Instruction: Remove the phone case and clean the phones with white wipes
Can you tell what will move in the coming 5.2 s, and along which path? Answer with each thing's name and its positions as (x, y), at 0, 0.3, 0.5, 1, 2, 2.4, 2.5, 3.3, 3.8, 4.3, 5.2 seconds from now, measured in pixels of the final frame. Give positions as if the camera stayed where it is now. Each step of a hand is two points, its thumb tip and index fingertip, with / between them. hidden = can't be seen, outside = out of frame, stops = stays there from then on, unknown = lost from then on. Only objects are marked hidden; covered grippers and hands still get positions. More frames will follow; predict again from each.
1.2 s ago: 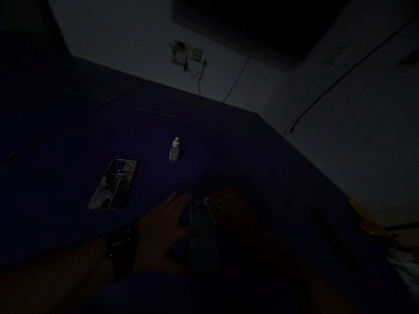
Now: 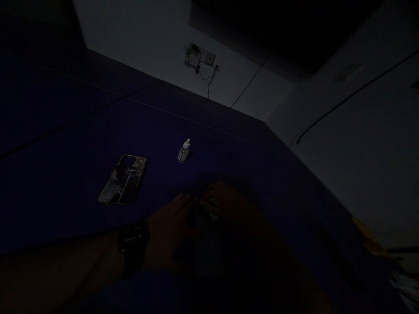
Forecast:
white wipe: (209, 208) (211, 207) (207, 208) (211, 207) (211, 206) (210, 205) (212, 211) (211, 215) (207, 210) (201, 203) (204, 212)
left hand: (194, 276)/(205, 236) (195, 277)/(206, 235) (195, 278)/(206, 235) (195, 279)/(206, 235) (195, 273)/(207, 230) (194, 276)/(206, 233) (194, 277)/(208, 233) (194, 252)/(204, 229) unknown
right hand: (202, 205)/(200, 205) (204, 205)/(202, 204) (202, 204)/(200, 204) (206, 204)/(203, 203) (211, 211)/(210, 211) (212, 212)/(209, 213) (212, 219)/(209, 220) (211, 225)/(210, 226) (207, 225)/(206, 224) (201, 215)/(198, 213) (205, 215)/(202, 216)

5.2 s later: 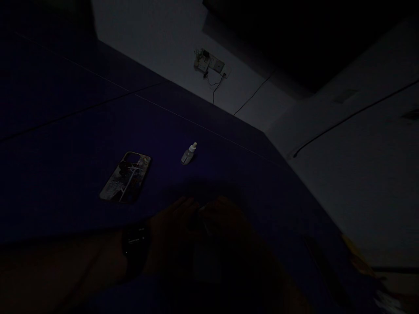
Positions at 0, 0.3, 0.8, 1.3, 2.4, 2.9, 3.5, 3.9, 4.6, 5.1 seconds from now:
left hand: (196, 260)/(205, 229) (197, 243)/(204, 217) (195, 270)/(205, 230) (194, 281)/(207, 235) (195, 272)/(206, 234) (197, 234)/(200, 207) (195, 239)/(204, 217) (195, 240)/(202, 224) (192, 243)/(202, 227) (193, 254)/(203, 229)
right hand: (204, 221)/(201, 222) (203, 220)/(200, 219) (206, 225)/(204, 226) (201, 226)/(201, 227) (202, 222)/(200, 224) (205, 212)/(197, 211) (204, 216)/(198, 215) (211, 217)/(204, 217) (211, 221)/(207, 222) (210, 222)/(205, 221)

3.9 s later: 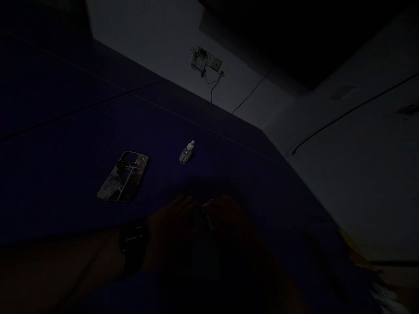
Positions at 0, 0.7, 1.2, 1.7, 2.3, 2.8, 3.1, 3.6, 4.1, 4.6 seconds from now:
white wipe: (209, 215) (210, 212) (208, 211) (210, 220) (208, 217) (208, 220) (210, 216) (219, 220) (215, 233) (213, 223)
left hand: (194, 237)/(201, 222) (191, 240)/(201, 225) (192, 251)/(202, 226) (194, 237)/(202, 215) (195, 237)/(202, 219) (187, 280)/(202, 233) (195, 242)/(202, 224) (193, 251)/(201, 225) (186, 276)/(201, 234) (184, 278)/(200, 233)
right hand: (209, 214)/(202, 214) (210, 218)/(205, 220) (208, 219)/(203, 219) (209, 213)/(204, 216) (206, 215)/(200, 216) (205, 214)/(201, 216) (208, 215)/(201, 216) (217, 215)/(209, 213) (211, 227)/(205, 225) (211, 223)/(204, 222)

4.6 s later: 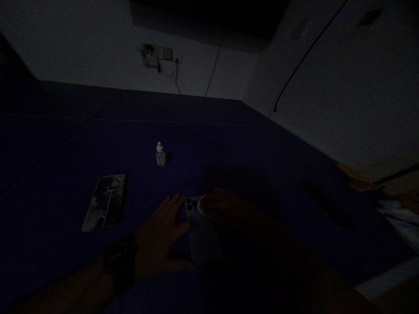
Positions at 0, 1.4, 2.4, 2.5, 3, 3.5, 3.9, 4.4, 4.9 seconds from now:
white wipe: (206, 209) (206, 223) (208, 207) (208, 206) (209, 211) (209, 210) (209, 211) (209, 230) (211, 244)
left hand: (191, 269)/(195, 224) (191, 269)/(197, 221) (191, 275)/(187, 199) stops
right hand: (203, 210)/(198, 212) (211, 229)/(196, 227) unknown

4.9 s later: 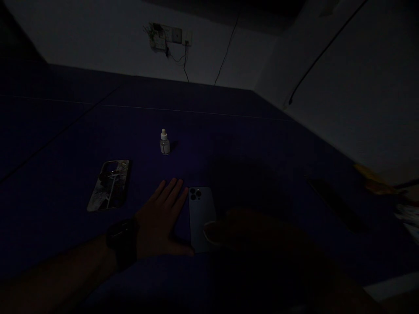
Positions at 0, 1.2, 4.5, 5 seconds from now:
white wipe: (211, 233) (218, 219) (205, 257) (204, 253)
right hand: (221, 242)/(208, 241) (226, 228)/(213, 228) (217, 263)/(201, 243) (211, 262)/(196, 253)

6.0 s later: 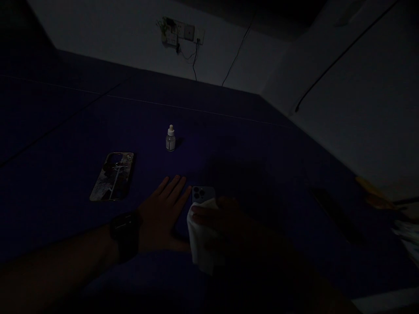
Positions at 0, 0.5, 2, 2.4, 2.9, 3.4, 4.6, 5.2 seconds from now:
white wipe: (205, 235) (212, 227) (216, 227) (201, 234) (214, 210) (214, 195) (216, 195) (207, 188)
right hand: (208, 245)/(192, 219) (212, 229)/(198, 213) (222, 270)/(204, 218) (211, 267)/(192, 249) (237, 188)/(233, 177) (217, 244)/(206, 205) (219, 207)/(205, 196) (212, 199)/(201, 187)

